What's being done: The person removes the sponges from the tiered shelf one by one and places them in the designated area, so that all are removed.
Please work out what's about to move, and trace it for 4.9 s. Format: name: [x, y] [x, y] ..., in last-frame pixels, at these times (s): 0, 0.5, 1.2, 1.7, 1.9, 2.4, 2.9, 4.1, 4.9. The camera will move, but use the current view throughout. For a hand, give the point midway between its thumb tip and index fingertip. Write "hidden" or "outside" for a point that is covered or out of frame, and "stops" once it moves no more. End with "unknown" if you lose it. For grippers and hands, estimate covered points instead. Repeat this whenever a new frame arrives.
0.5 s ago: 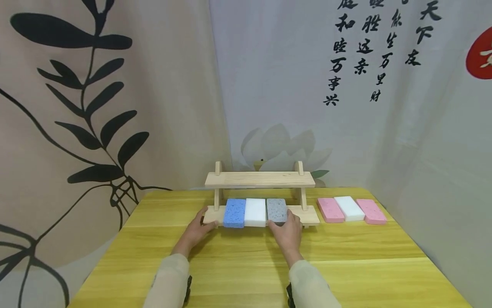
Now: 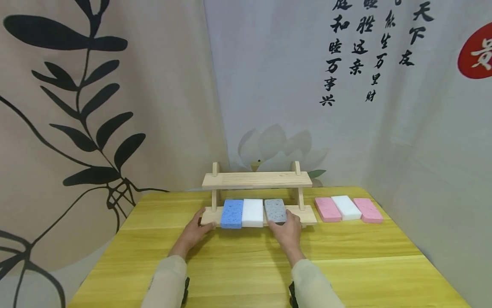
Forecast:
gray speckled sponge: [275, 212] [280, 212] [294, 211] [297, 215] [302, 215] [320, 214] [333, 219] [338, 228] [335, 233]
right hand: [274, 215] [279, 216] [294, 214] [298, 218] [302, 219] [321, 218] [333, 223] [338, 230] [336, 227]

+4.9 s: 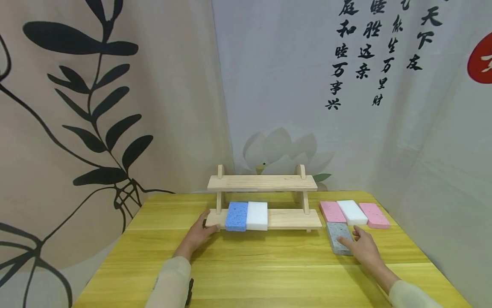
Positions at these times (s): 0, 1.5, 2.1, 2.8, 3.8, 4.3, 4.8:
right hand: [342, 231] [284, 215] [263, 215] [253, 216] stops

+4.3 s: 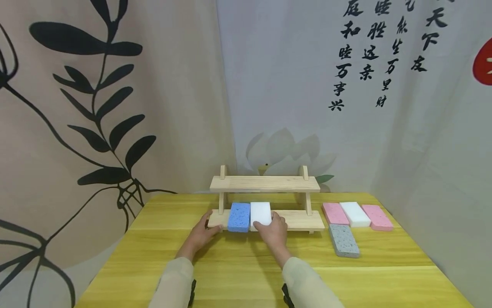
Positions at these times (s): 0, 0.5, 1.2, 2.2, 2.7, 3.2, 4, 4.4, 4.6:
white sponge: [261, 215] [262, 215] [266, 215] [292, 219] [310, 222] [325, 224] [355, 226] [366, 231] [370, 233]
right hand: [258, 218] [257, 219] [260, 219] [290, 221] [308, 224] [322, 227] [353, 227] [362, 232] [367, 233]

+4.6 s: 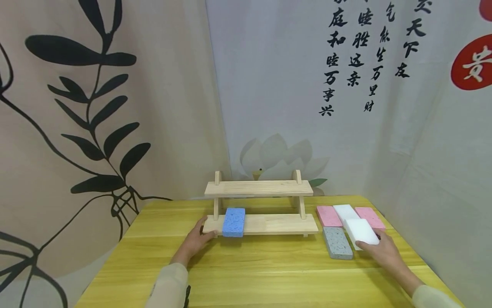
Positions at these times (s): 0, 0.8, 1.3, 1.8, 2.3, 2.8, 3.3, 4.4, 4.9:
right hand: [359, 235] [359, 241] [361, 241] [358, 232] [345, 221] [318, 217] [288, 213] [240, 222] [229, 224]

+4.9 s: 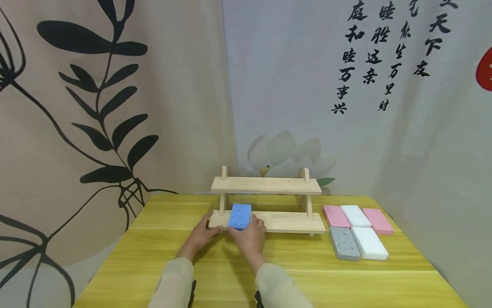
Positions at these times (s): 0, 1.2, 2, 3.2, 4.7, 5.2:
blue speckled sponge: [240, 217] [242, 217] [253, 217] [280, 219] [327, 226] [353, 226]
right hand: [235, 220] [238, 222] [250, 221] [280, 223] [327, 229] [353, 230]

